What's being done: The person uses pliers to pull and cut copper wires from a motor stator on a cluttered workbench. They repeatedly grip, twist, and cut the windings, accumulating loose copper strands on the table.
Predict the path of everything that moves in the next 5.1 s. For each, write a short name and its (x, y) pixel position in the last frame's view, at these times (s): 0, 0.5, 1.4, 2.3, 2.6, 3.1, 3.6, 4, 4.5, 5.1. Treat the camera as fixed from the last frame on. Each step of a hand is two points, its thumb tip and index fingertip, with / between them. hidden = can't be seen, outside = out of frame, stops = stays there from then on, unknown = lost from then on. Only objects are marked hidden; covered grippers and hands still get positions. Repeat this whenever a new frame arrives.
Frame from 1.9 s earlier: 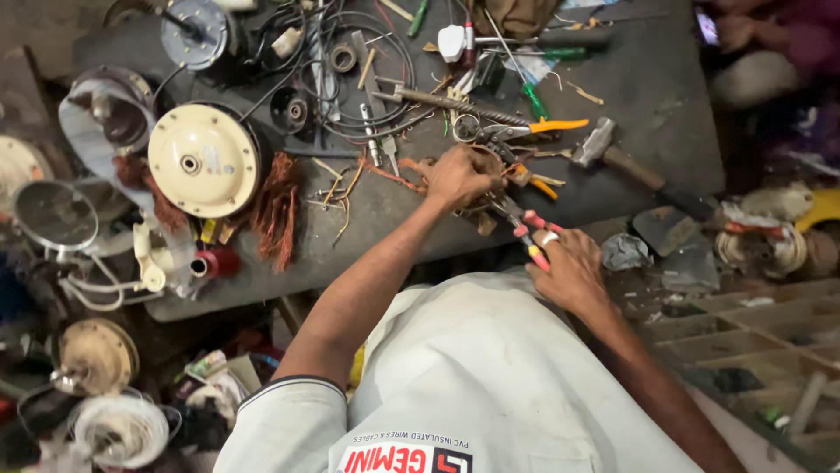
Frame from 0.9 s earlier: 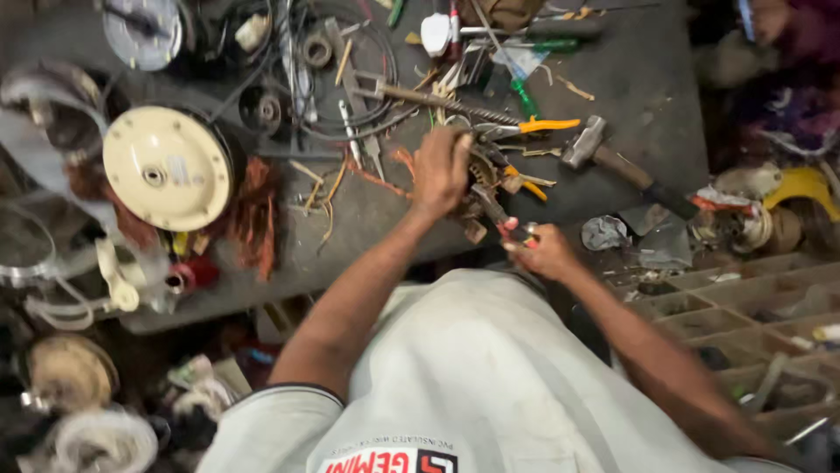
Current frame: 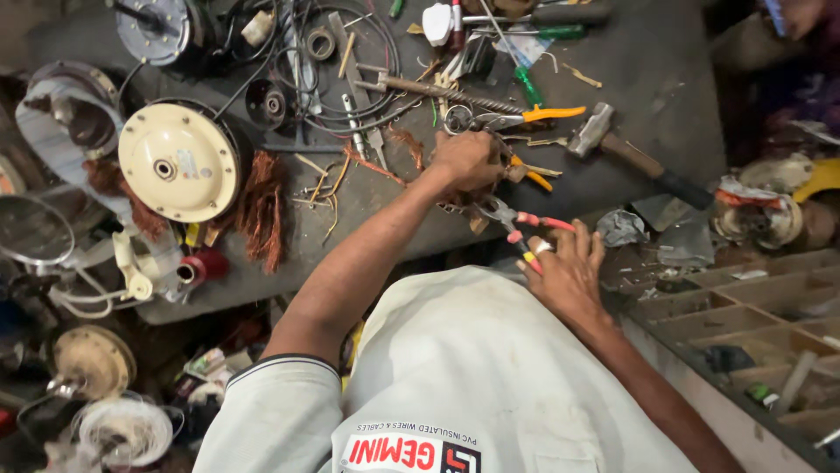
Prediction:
red-handled pliers: (520, 226) (508, 228) (581, 175) (615, 80) (615, 80) (615, 80) (589, 66) (576, 59) (617, 62) (505, 187)
rusty slotted motor stator: (472, 184) (462, 191) (474, 175) (469, 168) (470, 167) (455, 189) stops
bundle of copper wire strands: hidden hidden (443, 117) (405, 124) (423, 111) (395, 131) (428, 155) (442, 245) (440, 242) (432, 236)
left hand: (498, 171)/(487, 157) (505, 164)/(495, 161) (446, 114)/(453, 119) (407, 127)/(421, 133) (422, 109)/(434, 112) (386, 129)/(402, 129) (404, 146)/(423, 152) (395, 232)/(426, 247) (390, 235)/(420, 248) (383, 232)/(414, 241)
right hand: (520, 269)/(531, 241) (518, 258)/(525, 244) (603, 207)/(601, 195) (476, 153)/(463, 149) (474, 159)/(461, 144) (532, 137)/(528, 131) (527, 67)/(524, 20) (575, 81)/(587, 47) (616, 79)/(602, 56) (532, 180)/(502, 192)

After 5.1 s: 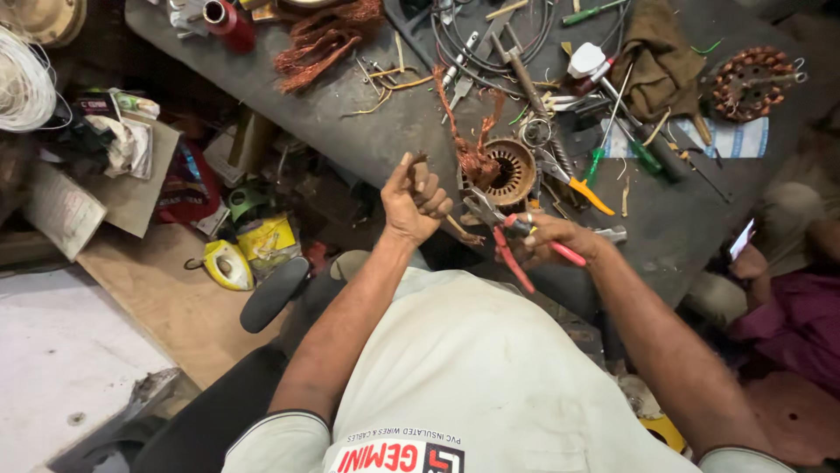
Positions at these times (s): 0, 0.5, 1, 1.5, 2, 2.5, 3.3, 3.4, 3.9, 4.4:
red-handled pliers: (508, 231) (510, 230) (495, 233) (624, 245) (634, 203) stops
bundle of copper wire strands: (430, 201) (441, 208) (441, 213) (452, 170) (502, 136) (510, 112) (525, 175) (543, 198) (604, 200) (583, 160)
left hand: (404, 156)/(415, 188) (419, 162)/(427, 197) (425, 166)/(430, 201) (411, 123)/(435, 163) (484, 80)/(490, 136) (514, 51)/(506, 103) (565, 72)/(528, 125) (590, 112)/(545, 160) (629, 109)/(588, 172) (574, 89)/(557, 161)
right hand: (534, 246)/(501, 231) (522, 234)/(510, 254) (490, 249)/(509, 246) (603, 256)/(617, 261) (518, 205)/(543, 147) (509, 176)/(534, 152) (584, 342)/(645, 346) (482, 285)/(589, 290) (527, 261)/(590, 240) (548, 257)/(596, 225)

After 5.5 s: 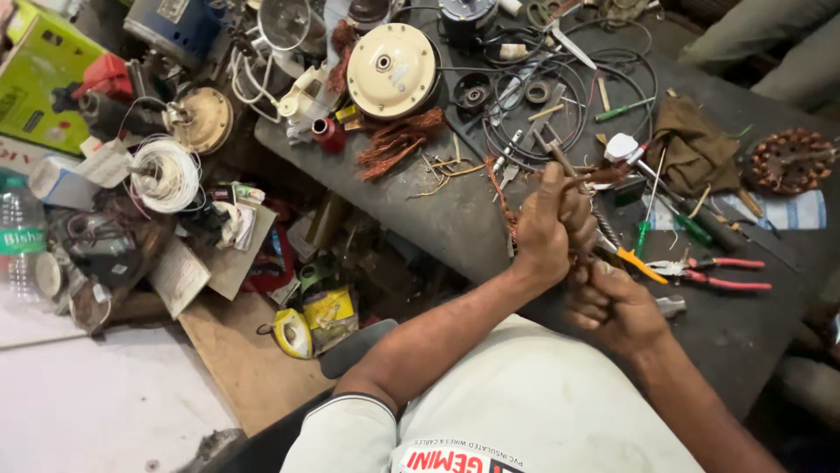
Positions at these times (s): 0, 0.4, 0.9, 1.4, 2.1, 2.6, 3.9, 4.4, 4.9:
red-handled pliers: (703, 272) (703, 272) (703, 272) (703, 272) (703, 272) (703, 272) (517, 292) (492, 277) (508, 304)
rusty slotted motor stator: (547, 246) (547, 246) (547, 246) (547, 246) (547, 246) (547, 246) (542, 243) (545, 230) (518, 240)
bundle of copper wire strands: (577, 213) (536, 173) (442, 157) (378, 152) (409, 151) stops
left hand: (542, 173)/(554, 218) (500, 135)/(517, 175) (436, 167)/(445, 163) (385, 147)/(377, 149) (510, 230)/(540, 209) (515, 255)/(530, 247) (542, 250)/(547, 243) (554, 240)/(569, 214) (528, 211)/(535, 205)
right hand: (578, 268)/(578, 251) (551, 236)/(548, 230) (503, 230)/(496, 248) (484, 166)/(493, 149) (617, 354)/(631, 356) (703, 277)/(707, 265) (533, 329)/(522, 296) (488, 294)/(488, 276) (493, 325)/(487, 314)

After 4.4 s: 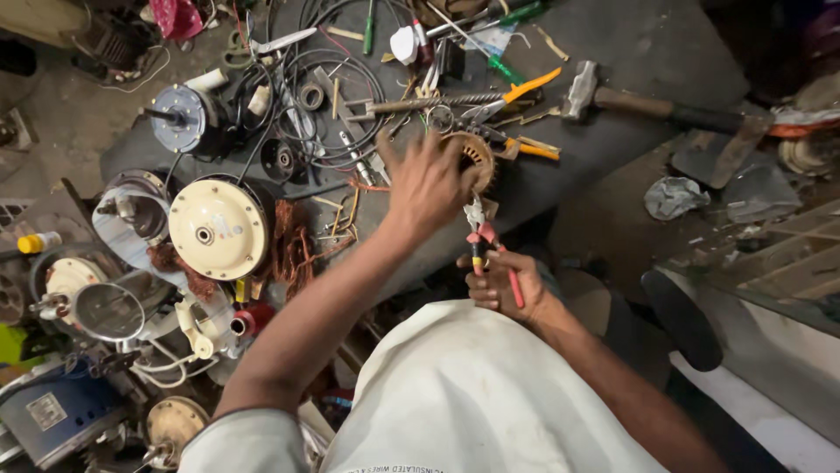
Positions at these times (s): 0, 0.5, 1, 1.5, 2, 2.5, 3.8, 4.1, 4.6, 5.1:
red-handled pliers: (483, 239) (513, 236) (522, 239) (517, 264) (520, 227) (497, 211) (505, 225) (499, 217) (512, 227) (523, 227)
rusty slotted motor stator: (466, 163) (465, 184) (476, 198) (474, 205) (454, 178) (452, 185) (471, 196) (473, 190) (469, 207) (460, 207)
left hand: (474, 170)/(457, 141) (439, 170)/(438, 157) (465, 172)/(454, 170) (460, 169)/(449, 166) (465, 220)/(450, 193) (452, 206)/(450, 203) (465, 163)/(450, 175) (467, 159)/(449, 175) (463, 172)/(455, 187) (459, 169)/(443, 176)
right hand: (496, 254)/(479, 243) (528, 264)/(515, 263) (558, 260)/(561, 249) (526, 262)/(533, 243) (536, 268)/(533, 257) (521, 227)/(491, 229) (545, 247)/(546, 210) (539, 246)/(545, 214) (528, 240)/(524, 213) (555, 269)/(557, 248)

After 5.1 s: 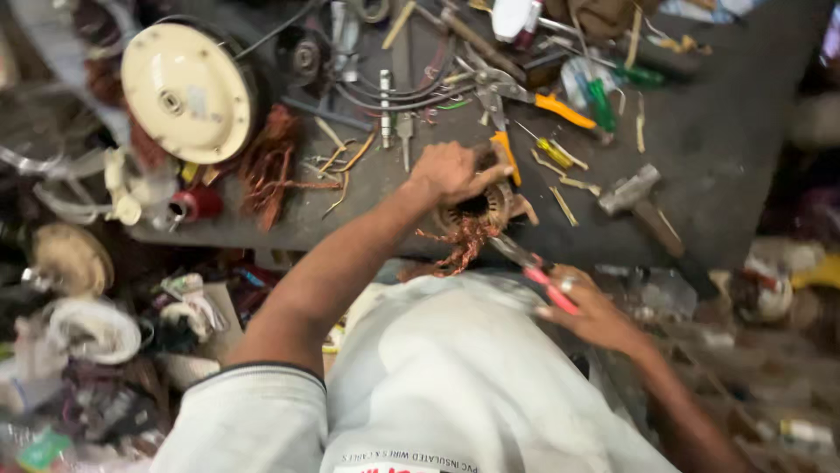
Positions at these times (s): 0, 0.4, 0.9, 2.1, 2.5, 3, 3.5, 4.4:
red-handled pliers: (533, 271) (560, 257) (531, 281) (593, 294) (647, 203) stops
rusty slotted motor stator: (475, 205) (476, 205) (483, 218) (472, 204) (481, 197) (494, 186) (487, 184) (486, 172)
bundle of copper wire strands: hidden hidden (497, 227) (469, 205) (469, 205) (536, 154) (467, 160) (470, 155)
left hand: (501, 174)/(476, 164) (473, 283)/(446, 247) (500, 187)/(495, 169) (439, 196)/(438, 187) (397, 193)/(372, 177) (519, 167)/(509, 159) (481, 151)/(475, 164) (480, 141)/(483, 152)
right hand: (536, 317)/(546, 295) (569, 248)/(554, 265) (532, 293)/(516, 283) (621, 299)/(622, 290) (592, 202)/(594, 166) (525, 193)/(520, 180) (527, 159)/(528, 147) (566, 113)/(581, 86)

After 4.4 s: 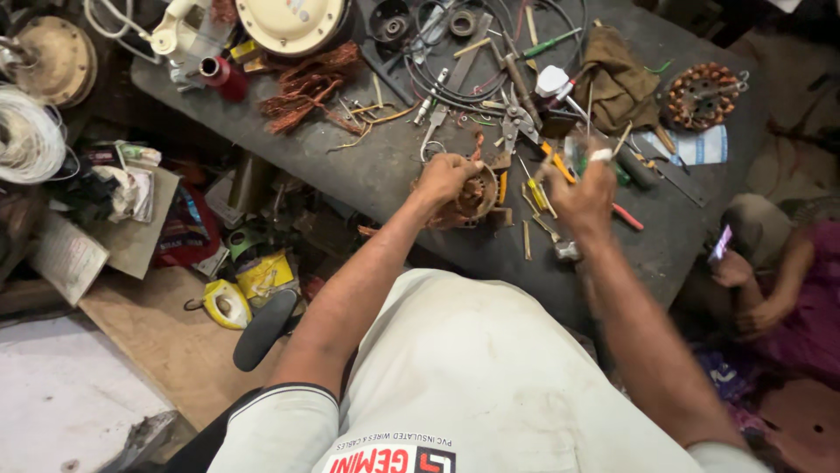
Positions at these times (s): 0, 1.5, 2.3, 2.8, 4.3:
rusty slotted motor stator: (467, 192) (465, 191) (463, 198) (443, 194) (443, 194)
bundle of copper wire strands: (475, 158) (483, 135) (468, 88) (448, 0) outside
left hand: (479, 164)/(473, 177) (486, 145)/(486, 171) (450, 74)/(467, 115) (460, 6)/(464, 70) outside/(477, 44)
right hand: (551, 166)/(566, 157) (476, 221)/(498, 175) (476, 169)/(478, 142) (477, 147)/(482, 138) (454, 133)/(491, 86)

